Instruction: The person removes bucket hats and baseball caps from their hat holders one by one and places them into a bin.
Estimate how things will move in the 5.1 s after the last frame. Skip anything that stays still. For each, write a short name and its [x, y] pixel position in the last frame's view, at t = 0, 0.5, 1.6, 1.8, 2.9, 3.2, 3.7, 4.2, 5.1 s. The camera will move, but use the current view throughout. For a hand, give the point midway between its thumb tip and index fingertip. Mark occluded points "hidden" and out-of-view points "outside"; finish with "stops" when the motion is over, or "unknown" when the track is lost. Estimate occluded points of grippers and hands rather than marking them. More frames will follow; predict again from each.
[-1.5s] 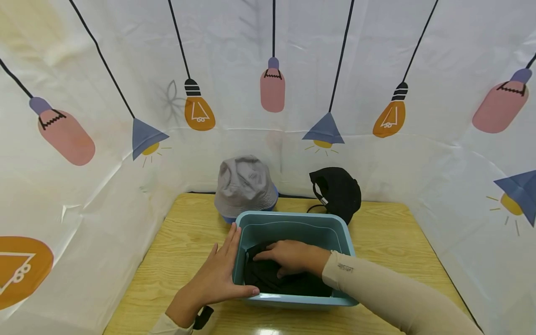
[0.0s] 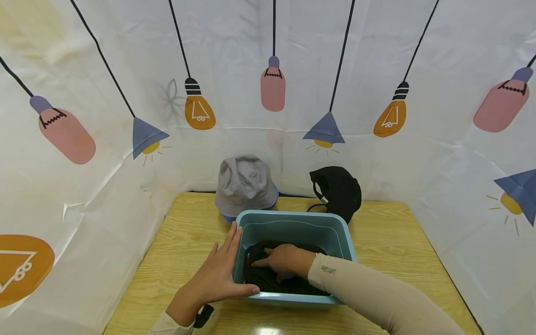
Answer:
black baseball cap: [283, 282] [283, 282] [283, 280] [284, 279] [290, 268] stops
right hand: [263, 279] [263, 279] [265, 277] [266, 275] [273, 257] [276, 250] [282, 239] [289, 229] [306, 205]

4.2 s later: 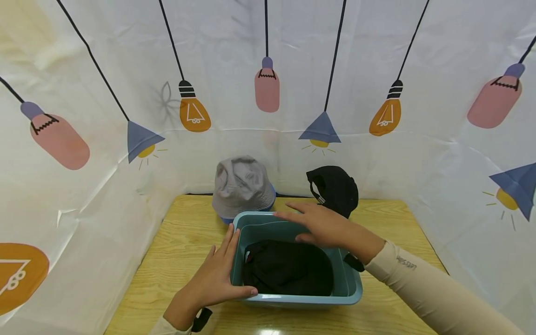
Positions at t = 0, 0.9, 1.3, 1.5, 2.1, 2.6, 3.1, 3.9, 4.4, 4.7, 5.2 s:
right hand: [286, 230] [302, 205] [311, 194] [315, 190] [326, 182] [334, 177] [340, 174] [344, 173] [348, 177] stops

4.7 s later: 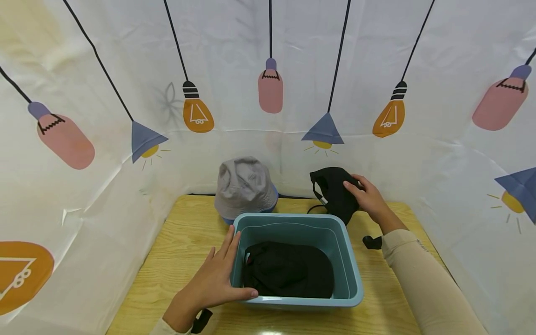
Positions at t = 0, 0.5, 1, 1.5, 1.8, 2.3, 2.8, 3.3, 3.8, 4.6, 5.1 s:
black baseball cap with white letter: [338, 193] [340, 193] [340, 193] [341, 194] [341, 194] [343, 193] [347, 190] [351, 187] [352, 184] hidden hidden
right hand: [351, 179] [355, 178] [356, 176] [356, 174] [355, 173] [357, 171] [358, 167] [364, 163] [366, 158] [355, 157] [348, 160]

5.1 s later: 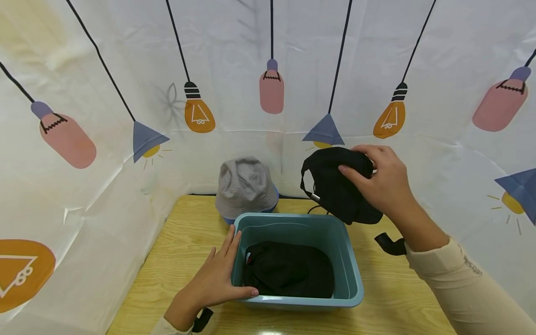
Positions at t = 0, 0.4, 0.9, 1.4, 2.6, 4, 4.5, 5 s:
black baseball cap with white letter: [342, 184] [336, 191] [326, 200] [316, 211] [302, 236] [288, 258] [286, 262] [284, 265]
right hand: [349, 160] [342, 165] [331, 173] [320, 184] [298, 208] [283, 236] [278, 242] [274, 245]

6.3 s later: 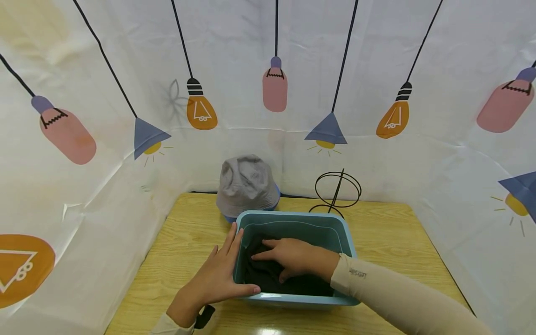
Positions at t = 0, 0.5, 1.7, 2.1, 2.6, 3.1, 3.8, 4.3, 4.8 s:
black baseball cap with white letter: [281, 274] [279, 278] [282, 281] [282, 281] [282, 283] [282, 283] [283, 279] [291, 267] [291, 267]
right hand: [265, 275] [261, 278] [260, 282] [260, 282] [259, 280] [260, 282] [263, 278] [276, 263] [294, 251]

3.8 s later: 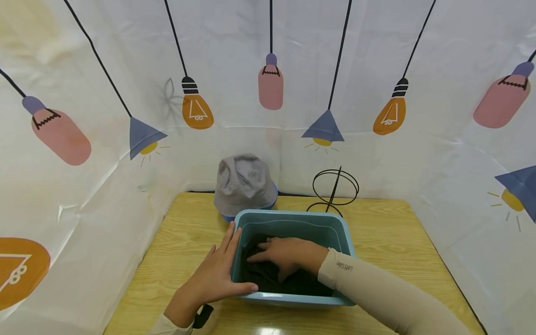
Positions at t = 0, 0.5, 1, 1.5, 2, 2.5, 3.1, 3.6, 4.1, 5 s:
black baseball cap with white letter: [281, 278] [288, 266] stops
right hand: [261, 277] [274, 262] [292, 250] [318, 237] [336, 239] [344, 249] [341, 252] stops

